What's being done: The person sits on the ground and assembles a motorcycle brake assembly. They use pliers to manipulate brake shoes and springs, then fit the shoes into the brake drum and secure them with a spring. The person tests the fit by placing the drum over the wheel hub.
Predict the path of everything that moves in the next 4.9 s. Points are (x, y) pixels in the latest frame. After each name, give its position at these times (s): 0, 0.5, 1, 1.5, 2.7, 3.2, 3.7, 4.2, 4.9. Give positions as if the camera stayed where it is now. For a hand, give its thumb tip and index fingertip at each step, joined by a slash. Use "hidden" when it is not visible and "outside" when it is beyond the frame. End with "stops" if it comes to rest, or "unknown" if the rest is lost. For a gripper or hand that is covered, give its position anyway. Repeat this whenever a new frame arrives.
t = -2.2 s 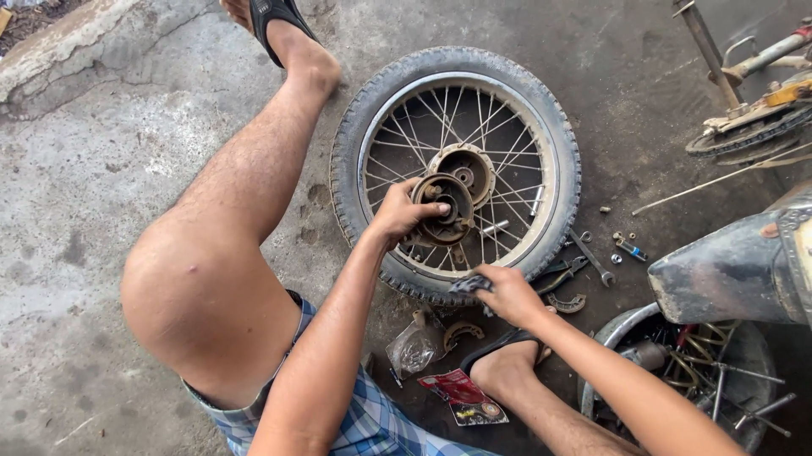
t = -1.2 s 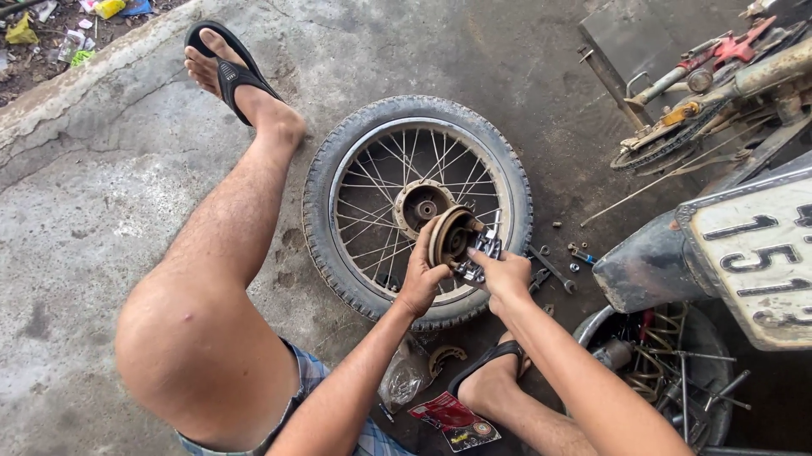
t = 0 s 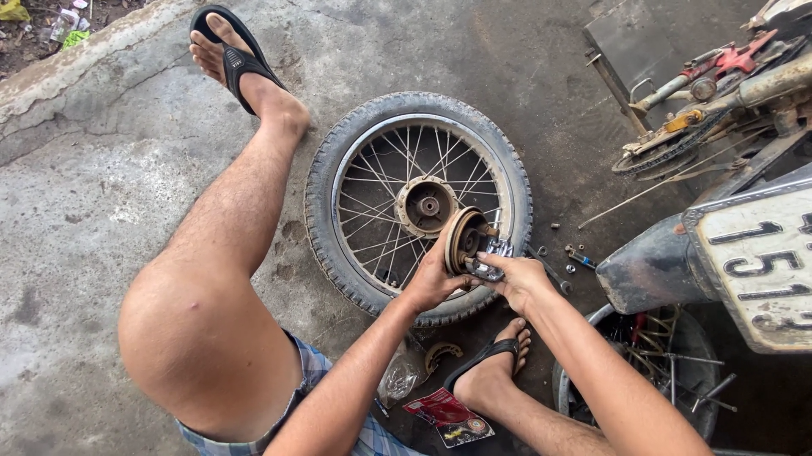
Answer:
round metal brake backing plate: (466, 242) (467, 242) (456, 242) (444, 294) (451, 284) (451, 281) (450, 279) (450, 278) (449, 273)
pair of new brake shoes with springs: (492, 258) (488, 260) (479, 255) (463, 292) (466, 292) (464, 285) (463, 284) (462, 282) (456, 278)
left hand: (481, 283)/(459, 211) (480, 282)/(459, 213) (473, 275)/(459, 223) (458, 292)/(450, 288) (474, 309)/(462, 258) (474, 307)/(459, 259) (475, 302)/(459, 257) (474, 302)/(459, 262) (471, 289)/(453, 254)
right hand: (480, 254)/(493, 259) (478, 251)/(490, 259) (494, 235)/(495, 267) (450, 305)/(463, 266) (470, 280)/(473, 275) (475, 273)/(469, 270) (470, 276)/(469, 268) (472, 264)/(465, 270) (461, 258)/(464, 273)

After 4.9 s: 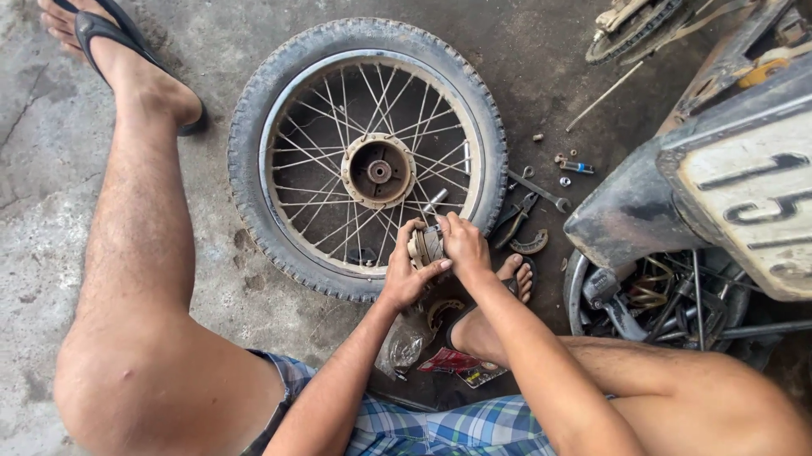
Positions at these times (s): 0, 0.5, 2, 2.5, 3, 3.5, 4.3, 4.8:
round metal brake backing plate: (421, 248) (420, 252) (421, 259) (413, 263) (415, 264) (408, 269) stops
pair of new brake shoes with springs: (435, 246) (434, 251) (436, 258) (430, 262) (429, 264) (422, 268) stops
left hand: (449, 261)/(422, 223) (450, 268)/(425, 228) (450, 272)/(425, 235) (429, 278)/(412, 233) (418, 267)/(405, 229) (411, 267)/(401, 234) (403, 264)/(395, 249) (411, 269)/(402, 246)
right hand: (437, 218)/(447, 231) (438, 224)/(447, 238) (442, 225)/(442, 240) (438, 228)/(426, 239) (437, 232)/(432, 240) (433, 244)/(429, 244) stops

